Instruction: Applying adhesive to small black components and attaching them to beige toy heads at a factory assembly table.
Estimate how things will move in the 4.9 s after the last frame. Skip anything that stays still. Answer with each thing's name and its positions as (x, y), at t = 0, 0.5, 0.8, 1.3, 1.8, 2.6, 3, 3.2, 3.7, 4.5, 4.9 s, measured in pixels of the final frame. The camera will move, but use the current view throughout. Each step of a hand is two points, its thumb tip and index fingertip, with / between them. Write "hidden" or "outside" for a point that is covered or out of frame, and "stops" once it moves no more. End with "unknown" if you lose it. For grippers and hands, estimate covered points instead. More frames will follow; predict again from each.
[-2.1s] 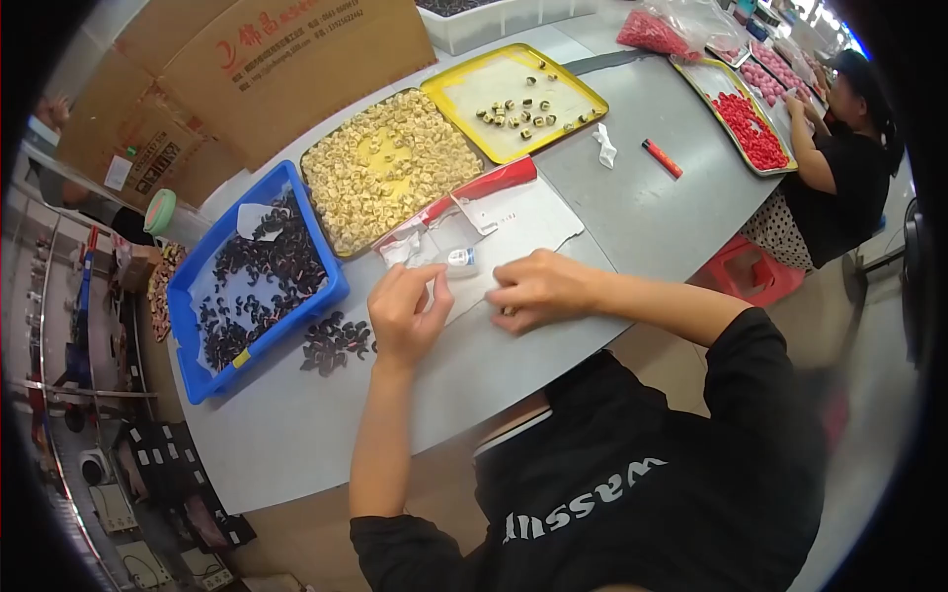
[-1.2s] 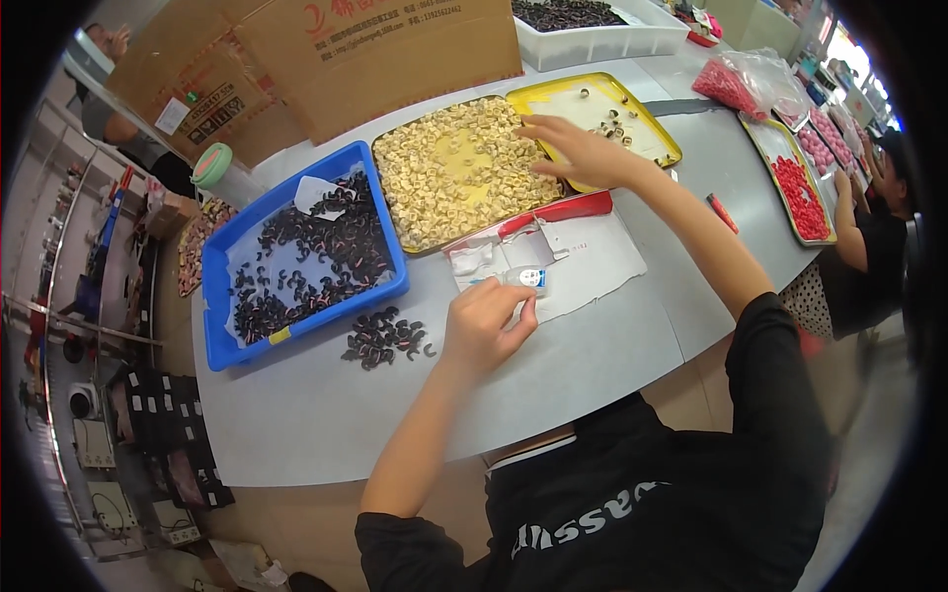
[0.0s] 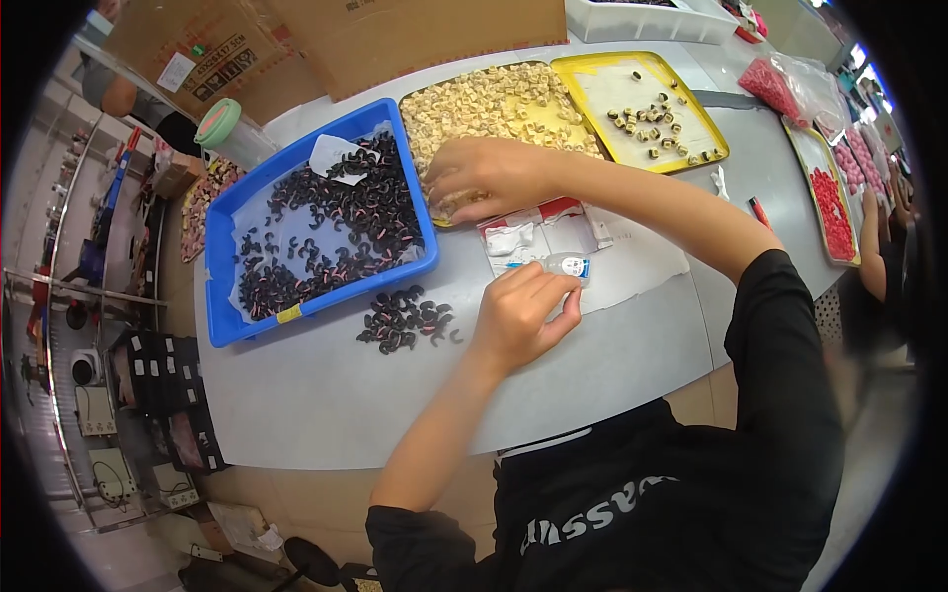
handful of beige toy heads: hidden hidden hidden hidden hidden (485, 144) (480, 129) (499, 98) (722, 236) (721, 252) (720, 256)
left hand: (569, 294)/(573, 288) (567, 292)/(572, 286) (574, 296)/(578, 291) (568, 290)/(572, 285) (571, 293)/(575, 287) (568, 292)/(575, 286) (564, 291)/(564, 288) (565, 291)/(566, 288) (692, 493)/(739, 472) unknown
right hand: (461, 214)/(449, 195) (515, 168)/(501, 156) (515, 184)/(481, 112) (488, 169)/(471, 138) (491, 169)/(470, 145) (486, 158)/(471, 138) (478, 142)/(466, 121) (490, 111)/(482, 92) (702, 245)/(699, 222) (692, 253)/(702, 223) (702, 244)/(706, 218)

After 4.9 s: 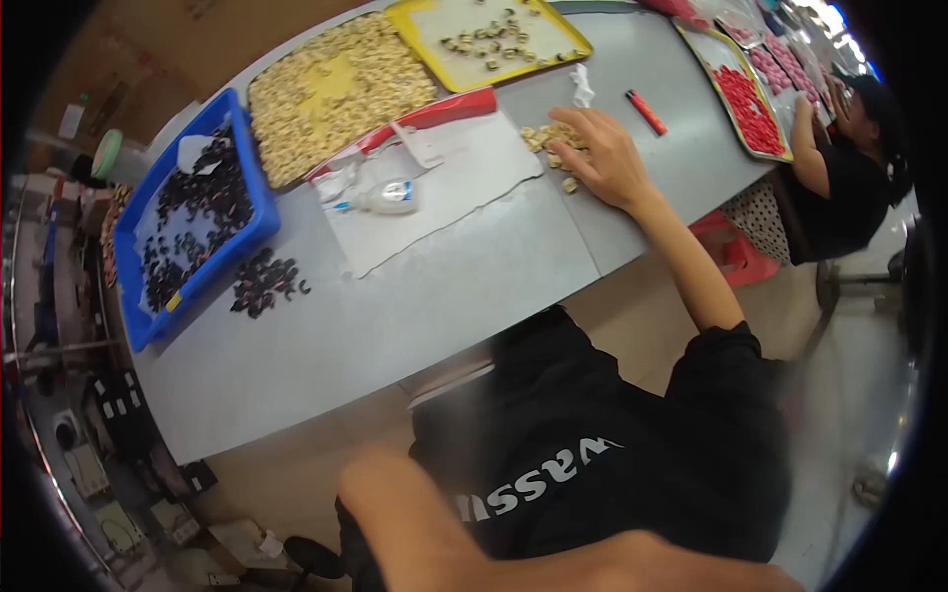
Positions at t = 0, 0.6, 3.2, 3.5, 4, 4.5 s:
clear glue bottle with blue nozzle: (388, 197) (388, 197) (387, 186) (396, 165) stops
right hand: (557, 144)/(557, 115) (567, 135)/(562, 112) (401, 212)/(387, 177) (413, 188)/(402, 146) stops

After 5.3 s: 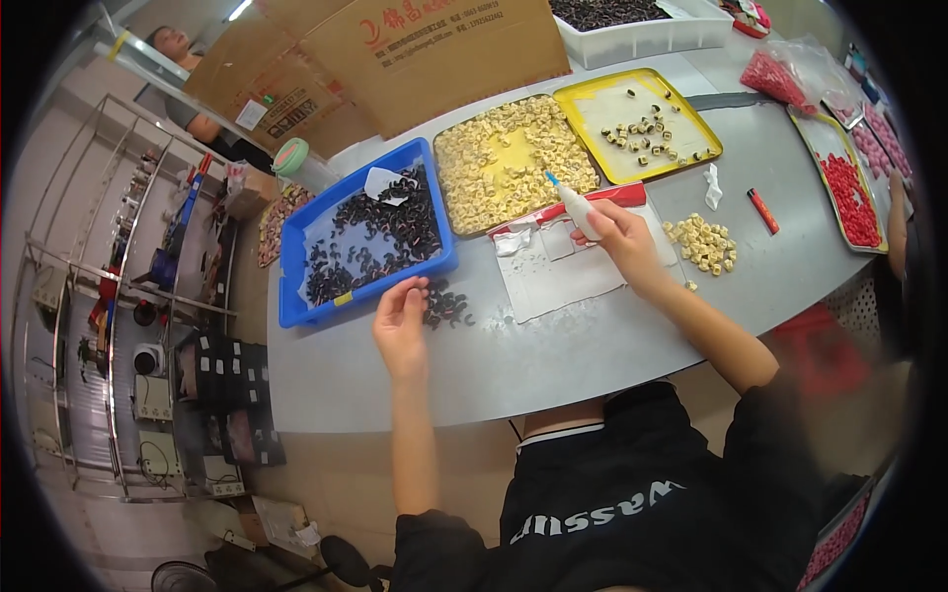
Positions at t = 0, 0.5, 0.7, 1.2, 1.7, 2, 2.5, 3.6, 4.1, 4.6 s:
small black curved component: (422, 290) (548, 279) (551, 291) (553, 295) stops
left hand: (413, 292)/(413, 277) (536, 269)/(543, 271) (541, 281)/(552, 283) (560, 308)/(555, 285) (561, 314)/(550, 291) stops
right hand: (592, 215)/(576, 212) (592, 186)/(579, 189) (595, 194)/(579, 203) (597, 191)/(578, 210) (598, 200)/(579, 213) (595, 205)/(576, 216) unknown

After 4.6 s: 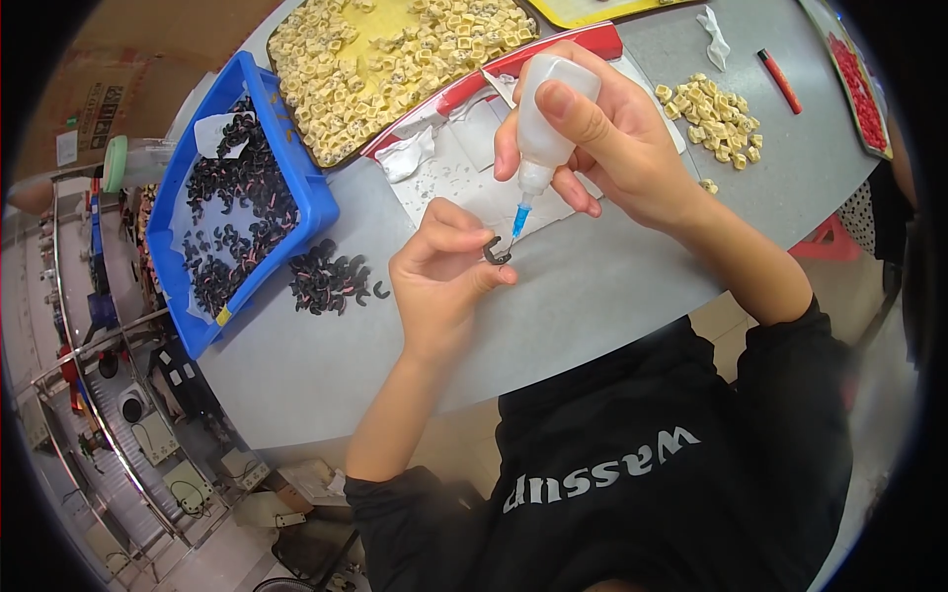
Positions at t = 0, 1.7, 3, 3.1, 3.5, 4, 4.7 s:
clear glue bottle with blue nozzle: (550, 120) (525, 116) (485, 208) stops
small black curved component: (493, 253) (401, 222) (365, 209) (368, 211) (449, 233) (467, 253) (481, 270)
beige toy head: (709, 186) (709, 186) (671, 163) (653, 161) (475, 202) (481, 242) (495, 265)
left hand: (517, 276)/(486, 244) (427, 249)/(395, 223) (382, 231)/(353, 204) (388, 235)/(359, 208) (475, 250)/(445, 227) (493, 278)/(456, 246) (508, 284)/(473, 255)
right hand: (560, 79)/(523, 101) (530, 131)/(527, 99) (673, 169)/(677, 149) (655, 169)/(657, 149) (490, 208)/(466, 186) (496, 247)/(488, 222) (503, 271)/(498, 204)

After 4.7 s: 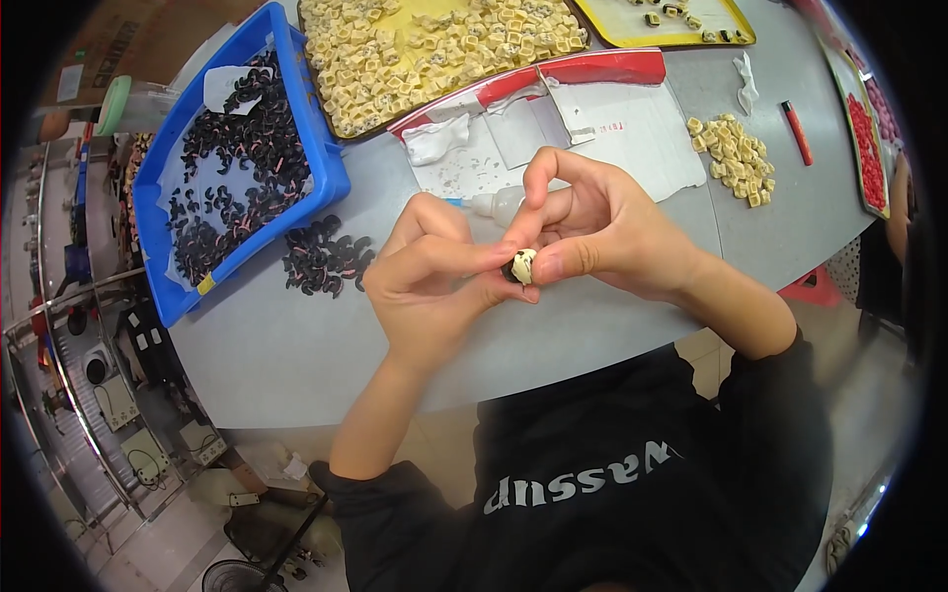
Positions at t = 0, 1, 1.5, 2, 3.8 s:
small black curved component: (510, 269) (522, 289) (533, 310) (535, 354) hidden
beige toy head: (524, 266) (533, 289) (543, 310) (544, 346) (550, 371)
left hand: (529, 287)/(507, 253) (546, 310)/(526, 266) (545, 317)/(520, 296) (542, 340)/(534, 334) (566, 391)/(541, 367)
right hand: (537, 274)/(536, 205) (551, 303)/(554, 204) (561, 334)/(561, 220) (565, 373)/(564, 249) (569, 395)/(570, 270)

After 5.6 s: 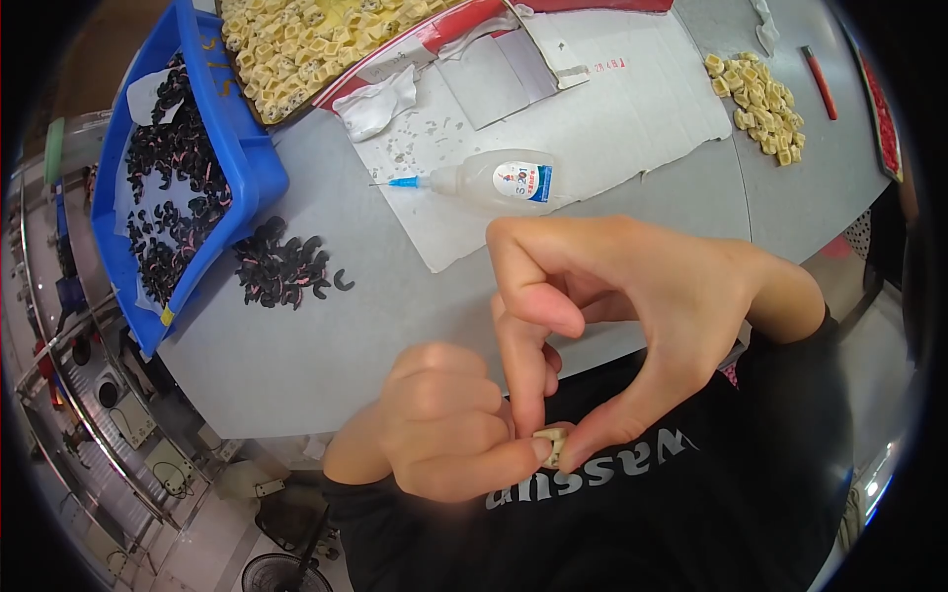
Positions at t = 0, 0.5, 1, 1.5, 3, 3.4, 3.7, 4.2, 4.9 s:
small black curved component: hidden hidden (511, 354) (498, 351) (543, 437) (534, 432) hidden hidden hidden
beige toy head: (551, 445) (507, 361) (511, 330) (504, 330) (544, 428) (538, 426) (540, 433) (547, 446) (556, 430)
left hand: (555, 421)/(543, 439) (549, 339)/(496, 313) (555, 357)/(499, 285) (510, 344)/(501, 290) (536, 403)/(532, 436) (541, 407)/(522, 435) (551, 401)/(523, 442) (558, 416)/(539, 452) (564, 419)/(528, 441)
right hand: (581, 458)/(580, 325) (539, 380)/(510, 280) (547, 365)/(508, 262) (534, 368)/(517, 255) (566, 433)/(518, 422) (564, 437)/(514, 427) (564, 439)/(519, 435) (572, 449)/(533, 448) (585, 368)/(563, 335)

